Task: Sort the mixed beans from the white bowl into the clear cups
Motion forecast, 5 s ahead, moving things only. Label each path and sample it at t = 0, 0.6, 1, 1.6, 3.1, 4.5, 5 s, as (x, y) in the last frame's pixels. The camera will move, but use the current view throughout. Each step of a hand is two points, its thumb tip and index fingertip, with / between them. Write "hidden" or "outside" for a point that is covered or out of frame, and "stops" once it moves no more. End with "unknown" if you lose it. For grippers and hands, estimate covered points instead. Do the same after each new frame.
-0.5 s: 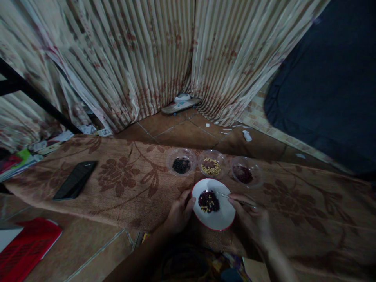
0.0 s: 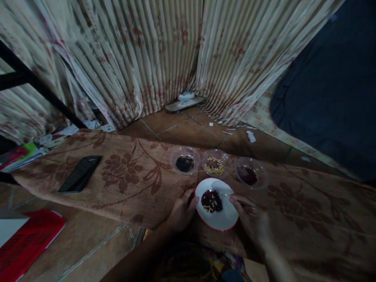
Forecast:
metal tweezers: (236, 200) (234, 201) (232, 203) (233, 202) (228, 204) (282, 198) (260, 203)
right hand: (233, 202)/(230, 200) (233, 203)/(229, 202) (231, 206)/(227, 203) (230, 203)/(227, 202) (228, 205)/(224, 204) (272, 194)/(269, 191) (251, 201)/(251, 199)

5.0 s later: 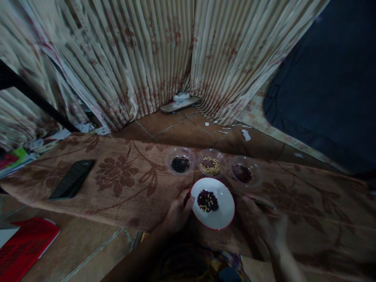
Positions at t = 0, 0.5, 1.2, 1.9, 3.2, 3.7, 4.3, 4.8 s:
metal tweezers: (254, 201) (234, 200) (234, 202) (234, 201) (247, 210) (238, 207) stops
right hand: (246, 199)/(246, 197) (231, 205)/(230, 201) (232, 206)/(229, 203) (231, 205)/(229, 203) (244, 211)/(243, 209) (236, 210)/(235, 207) (238, 207)/(237, 204) (237, 208)/(235, 207)

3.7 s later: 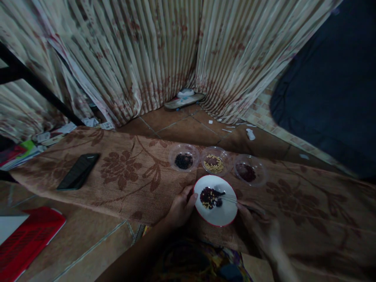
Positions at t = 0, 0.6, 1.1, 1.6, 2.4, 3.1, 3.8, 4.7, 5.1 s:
metal tweezers: (240, 204) (242, 202) (241, 203) (243, 201) (240, 200) (241, 200) (207, 158) (242, 209) (241, 210)
right hand: (239, 208)/(238, 204) (241, 205)/(240, 202) (240, 206)/(237, 205) (240, 205)/(240, 203) (237, 203)/(236, 201) (237, 202)/(236, 202) (206, 159)/(204, 159) (240, 210)/(238, 207) (238, 211)/(237, 210)

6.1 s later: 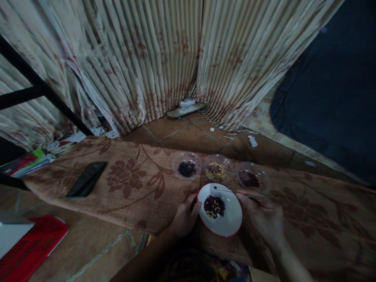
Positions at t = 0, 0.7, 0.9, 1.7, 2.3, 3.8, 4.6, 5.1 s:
metal tweezers: (241, 194) (242, 185) (251, 206) (244, 212) (244, 212) (247, 201) (238, 205) (238, 206)
right hand: (240, 198)/(240, 196) (237, 185)/(236, 183) (247, 206)/(247, 204) (241, 213)/(239, 210) (241, 213)/(240, 211) (241, 201)/(240, 198) (235, 208)/(232, 205) (236, 209)/(233, 205)

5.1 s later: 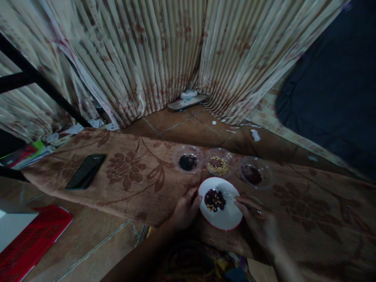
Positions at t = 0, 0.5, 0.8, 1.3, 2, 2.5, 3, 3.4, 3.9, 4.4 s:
metal tweezers: (240, 202) (241, 203) (239, 204) (238, 204) (221, 164) (251, 200) (244, 204) (242, 204) stops
right hand: (238, 205)/(234, 201) (238, 206)/(235, 202) (236, 206)/(232, 202) (236, 206)/(232, 203) (217, 163)/(214, 162) (246, 199)/(244, 196) (239, 206)/(238, 202) (239, 206)/(237, 202) (239, 208)/(237, 204) (240, 209)/(238, 206)

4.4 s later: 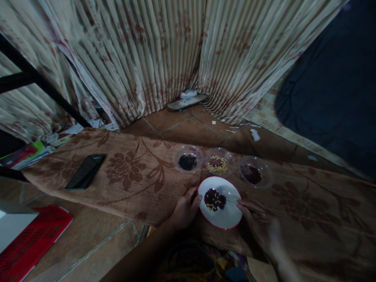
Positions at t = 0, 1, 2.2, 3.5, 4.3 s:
metal tweezers: (241, 205) (244, 192) hidden (246, 209) (241, 206)
right hand: (240, 208)/(238, 205) (239, 193)/(237, 188) unknown

